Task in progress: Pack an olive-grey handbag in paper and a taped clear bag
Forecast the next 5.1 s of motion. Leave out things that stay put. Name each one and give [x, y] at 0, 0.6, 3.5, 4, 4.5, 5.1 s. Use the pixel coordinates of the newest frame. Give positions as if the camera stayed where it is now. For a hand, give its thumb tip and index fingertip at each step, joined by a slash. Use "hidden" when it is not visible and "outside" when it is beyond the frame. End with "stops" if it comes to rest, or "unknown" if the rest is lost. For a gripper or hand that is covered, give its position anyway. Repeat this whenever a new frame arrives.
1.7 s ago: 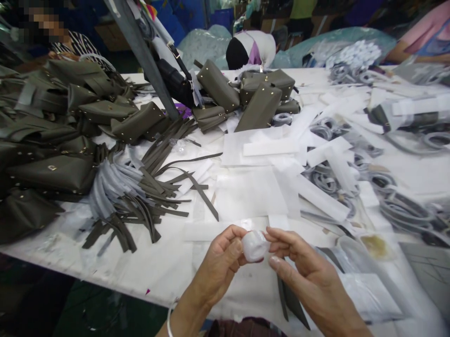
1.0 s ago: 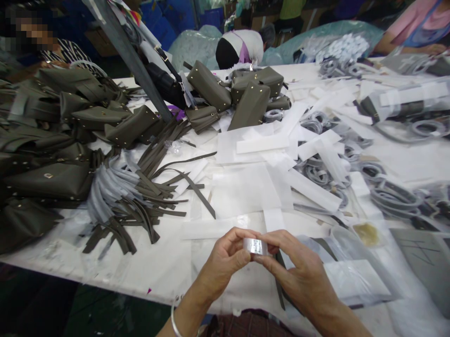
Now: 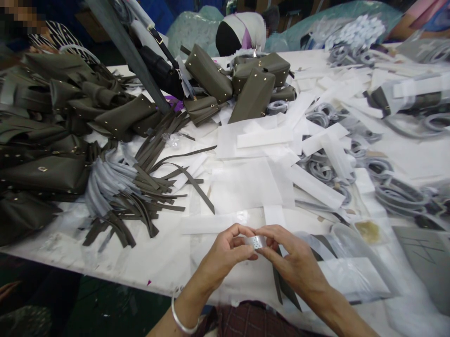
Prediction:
clear tape roll: [255, 242] [258, 247] hidden [364, 278] [375, 292] [410, 310]
black tape dispenser spool: hidden hidden outside [387, 303] [393, 318] outside
empty white tape core ring: hidden hidden outside [390, 301] [400, 319] outside
left hand: [256, 249]/[254, 240] [261, 257]/[253, 252] unknown
right hand: [262, 246]/[255, 233] [262, 249]/[251, 235] outside [388, 310]/[372, 281] [394, 327]/[384, 300] outside

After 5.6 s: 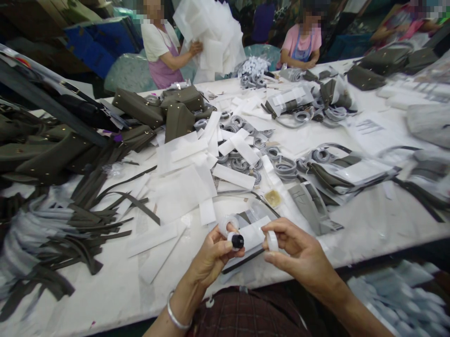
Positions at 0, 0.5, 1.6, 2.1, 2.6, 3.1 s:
clear tape roll: [228, 226] [241, 232] [239, 229] [240, 231] [272, 251] [258, 239]
black tape dispenser spool: [238, 242] [249, 245] [255, 241] [255, 241] [292, 282] [284, 256]
empty white tape core ring: [271, 241] [252, 244] [253, 240] [272, 251] [279, 274] hidden
left hand: [235, 244]/[234, 234] [258, 257]/[246, 240] [256, 242]/[249, 240] [252, 240]/[247, 237] [284, 263]/[281, 264] [262, 245]/[266, 245]
right hand: [263, 253]/[263, 232] [250, 249]/[255, 245] [257, 240]/[246, 236] [255, 247]/[256, 239] [293, 290]/[293, 284] [282, 260]/[282, 253]

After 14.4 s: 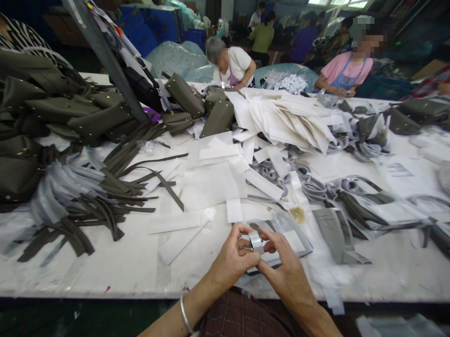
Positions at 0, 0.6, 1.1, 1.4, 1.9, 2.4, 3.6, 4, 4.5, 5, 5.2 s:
clear tape roll: [256, 242] [256, 244] [255, 245] [254, 246] [254, 243] [254, 244] [260, 255] [254, 254] [302, 260] [386, 261] [371, 240]
black tape dispenser spool: hidden hidden hidden hidden hidden hidden [259, 257] [254, 257] [305, 264] hidden hidden
left hand: [260, 259]/[252, 236] [255, 247]/[249, 241] [254, 249]/[245, 243] [253, 248]/[244, 243] [254, 250]/[246, 242] [256, 249]/[246, 242] [257, 246]/[261, 252] [252, 247]/[265, 248] [307, 261]/[301, 249] [386, 274]/[401, 244] [359, 269]/[373, 238]
right hand: [260, 253]/[260, 229] [263, 249]/[256, 233] [262, 248]/[251, 234] [261, 249]/[250, 235] [261, 247]/[252, 232] [262, 246]/[252, 234] [273, 255]/[268, 254] [280, 260]/[273, 258] [339, 256]/[332, 250] [381, 260]/[373, 243] [373, 241]/[379, 229]

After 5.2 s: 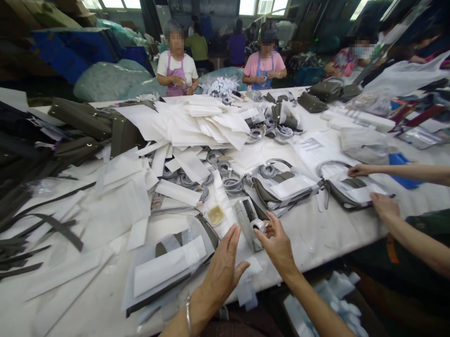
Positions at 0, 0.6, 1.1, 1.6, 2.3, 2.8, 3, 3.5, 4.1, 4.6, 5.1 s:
clear tape roll: [259, 227] [249, 210] [250, 211] [249, 210] [250, 211] [250, 211] [250, 211] [250, 211] hidden hidden hidden
left hand: [242, 264]/[240, 231] [208, 266]/[212, 240] [212, 265]/[218, 241] [214, 267]/[220, 245] [217, 270]/[222, 249] [220, 273]/[226, 252] [220, 274]/[226, 254] [219, 281]/[230, 264] outside/[207, 330] unknown
right hand: [256, 229]/[266, 213] [251, 217]/[256, 208] [249, 217]/[255, 209] [256, 217]/[253, 216] [262, 229]/[262, 232] [271, 254]/[270, 258] [273, 261]/[271, 267] [285, 292]/[286, 284] [207, 330]/[212, 332] outside [171, 328]/[173, 316]

